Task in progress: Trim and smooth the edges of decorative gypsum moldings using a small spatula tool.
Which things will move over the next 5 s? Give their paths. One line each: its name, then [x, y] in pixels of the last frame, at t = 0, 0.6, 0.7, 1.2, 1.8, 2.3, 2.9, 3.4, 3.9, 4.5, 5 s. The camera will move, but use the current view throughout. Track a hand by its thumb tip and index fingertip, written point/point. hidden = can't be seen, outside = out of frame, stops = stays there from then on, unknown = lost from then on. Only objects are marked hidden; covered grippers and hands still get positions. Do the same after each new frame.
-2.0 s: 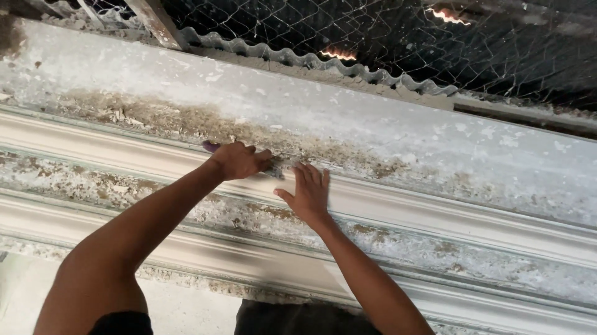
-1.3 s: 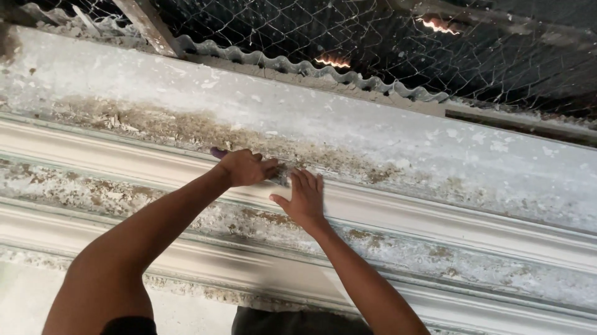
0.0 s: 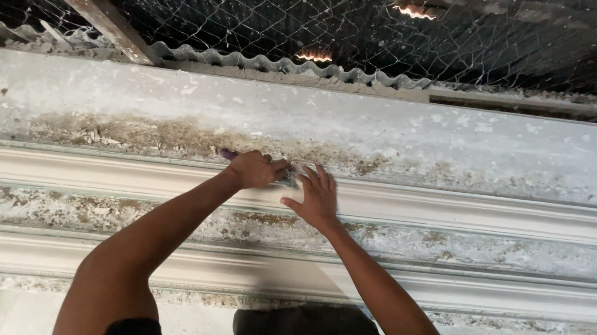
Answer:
small metal spatula with purple handle: [259, 168] [256, 165] [251, 163] [244, 161] [274, 167] [280, 167] [281, 165] [285, 169] [274, 168] [308, 173] [308, 170]
left hand: [270, 172]/[278, 172] [266, 169]/[275, 169] [259, 168]/[268, 168] [250, 166]/[260, 166] [283, 172]/[291, 172] [289, 172]/[291, 173] [288, 169]/[289, 172] [295, 172]/[295, 175] [284, 172]/[285, 174] [318, 176]/[317, 180] [318, 177]/[316, 176]
right hand: [281, 201]/[297, 176] [290, 198]/[305, 175] [297, 202]/[311, 176] [299, 198]/[311, 175] [300, 198]/[312, 175] [300, 197]/[315, 175] [307, 197]/[324, 173] [312, 200]/[327, 177] [328, 197]/[341, 176] [327, 199]/[342, 180] [334, 198]/[354, 180]

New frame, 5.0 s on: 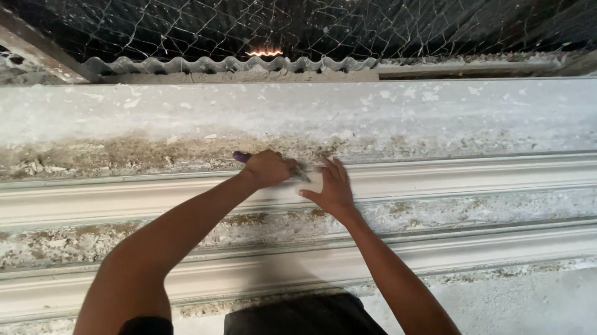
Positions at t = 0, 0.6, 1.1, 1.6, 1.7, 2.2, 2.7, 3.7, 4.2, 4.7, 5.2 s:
small metal spatula with purple handle: [271, 167] [289, 171] [307, 170] [322, 172] [313, 171] [299, 179] [318, 172] [323, 171] [320, 170] [327, 171] [346, 171]
left hand: [282, 172]/[281, 171] [300, 173]/[301, 177] [317, 169]/[315, 172] [330, 172]/[326, 175] [322, 171]/[319, 174] [310, 181]/[313, 180] [330, 176]/[330, 180] [335, 173]/[338, 174] [332, 173]/[335, 173] [338, 176]/[338, 177] [357, 174]/[359, 176]
right hand: [300, 191]/[318, 170] [308, 195]/[326, 172] [316, 199]/[331, 174] [343, 203]/[350, 182] [347, 204]/[351, 180] [348, 201]/[351, 177] [345, 201]/[351, 176] [364, 197]/[366, 172] [366, 198]/[371, 174] [365, 200]/[370, 175] [378, 197]/[384, 172]

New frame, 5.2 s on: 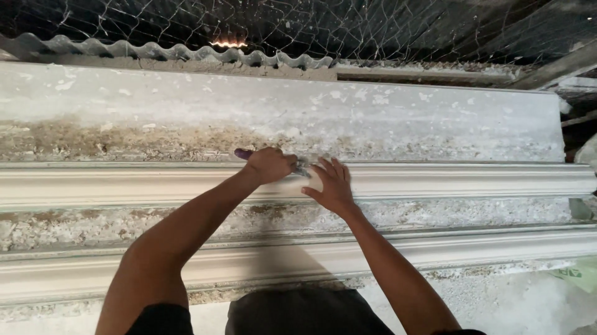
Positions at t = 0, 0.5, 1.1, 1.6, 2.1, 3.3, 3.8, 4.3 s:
small metal spatula with purple handle: [272, 163] [275, 158] [281, 163] [290, 164] [283, 159] [296, 164] [310, 166] [311, 165]
left hand: [283, 166]/[287, 168] [284, 163]/[285, 167] [289, 166]/[290, 170] [299, 168]/[299, 169] [292, 166]/[294, 168] [305, 166]/[307, 168] [322, 171]/[322, 174] [322, 171]/[321, 173]
right hand: [302, 189]/[310, 165] [306, 191]/[314, 166] [306, 192]/[317, 167] [309, 187]/[323, 167] [314, 191]/[327, 167] [320, 192]/[331, 167] [325, 192]/[342, 169] [350, 192]/[362, 169]

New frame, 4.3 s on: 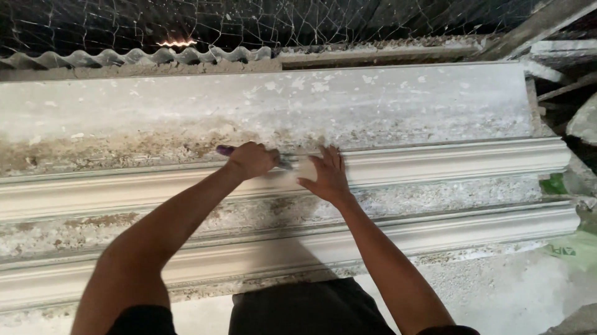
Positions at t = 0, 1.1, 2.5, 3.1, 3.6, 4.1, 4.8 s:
small metal spatula with purple handle: [254, 157] [292, 158] [300, 156] [296, 154] [310, 154] [321, 156] [319, 147]
left hand: [265, 163]/[266, 165] [304, 163]/[305, 163] [311, 160]/[312, 163] [307, 159]/[312, 158] [326, 156]/[327, 158] [332, 157]/[328, 162] [333, 152]/[327, 151]
right hand: [296, 181]/[310, 157] [310, 181]/[324, 156] [330, 180]/[340, 156] [332, 181]/[343, 156] [329, 178]/[343, 154] [334, 177]/[350, 151] [361, 177]/[366, 154]

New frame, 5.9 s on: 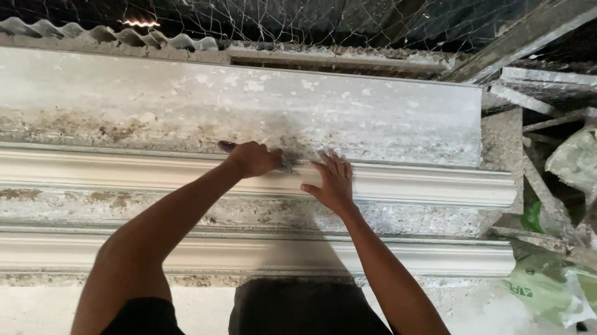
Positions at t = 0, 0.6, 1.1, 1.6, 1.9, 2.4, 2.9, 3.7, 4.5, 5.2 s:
small metal spatula with purple handle: [256, 157] [285, 152] [280, 154] [262, 230] [276, 256] [289, 263] [283, 262] [210, 181] [221, 171] [230, 166]
left hand: [272, 162]/[273, 159] [302, 155]/[296, 154] [295, 157]/[294, 155] [273, 218]/[266, 209] [280, 249]/[277, 246] [290, 257]/[285, 251] [286, 256]/[284, 255] [226, 175]/[226, 169] [231, 174]/[237, 169] [244, 169]/[251, 161]
right hand: [301, 188]/[313, 164] [299, 182]/[319, 164] [306, 184]/[319, 162] [315, 188]/[326, 175] [338, 224]/[343, 217] [337, 239]/[338, 234] [334, 224]/[333, 223] [292, 186]/[293, 172] [276, 196]/[284, 172] [279, 194]/[287, 171]

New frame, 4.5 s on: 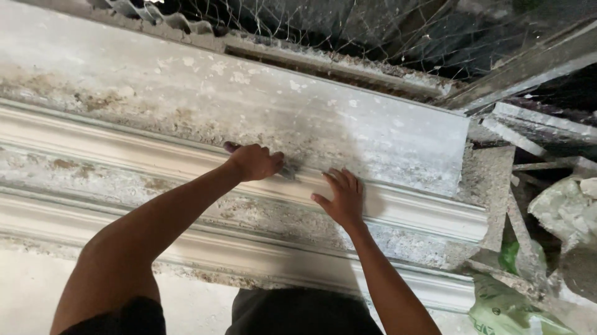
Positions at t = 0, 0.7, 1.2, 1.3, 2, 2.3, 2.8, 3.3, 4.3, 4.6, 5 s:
small metal spatula with purple handle: [260, 161] [272, 158] [287, 160] [287, 161] [301, 163] [291, 163] [306, 161] [321, 169] [329, 166] [320, 166] [341, 172]
left hand: [271, 166]/[276, 162] [286, 163]/[292, 156] [296, 167]/[296, 166] [297, 167]/[295, 168] [309, 170]/[308, 168] [302, 168]/[301, 164] [314, 169]/[312, 165] [332, 174]/[325, 174] [340, 175]/[340, 167] [337, 175]/[333, 167] [360, 181]/[362, 173]
right hand: [311, 195]/[322, 172] [313, 193]/[324, 171] [313, 191]/[325, 172] [312, 191]/[326, 172] [315, 192]/[331, 176] [315, 193]/[332, 174] [324, 194]/[342, 174] [326, 194]/[351, 170] [374, 204]/[388, 182] [376, 205]/[391, 184] [383, 205]/[397, 185]

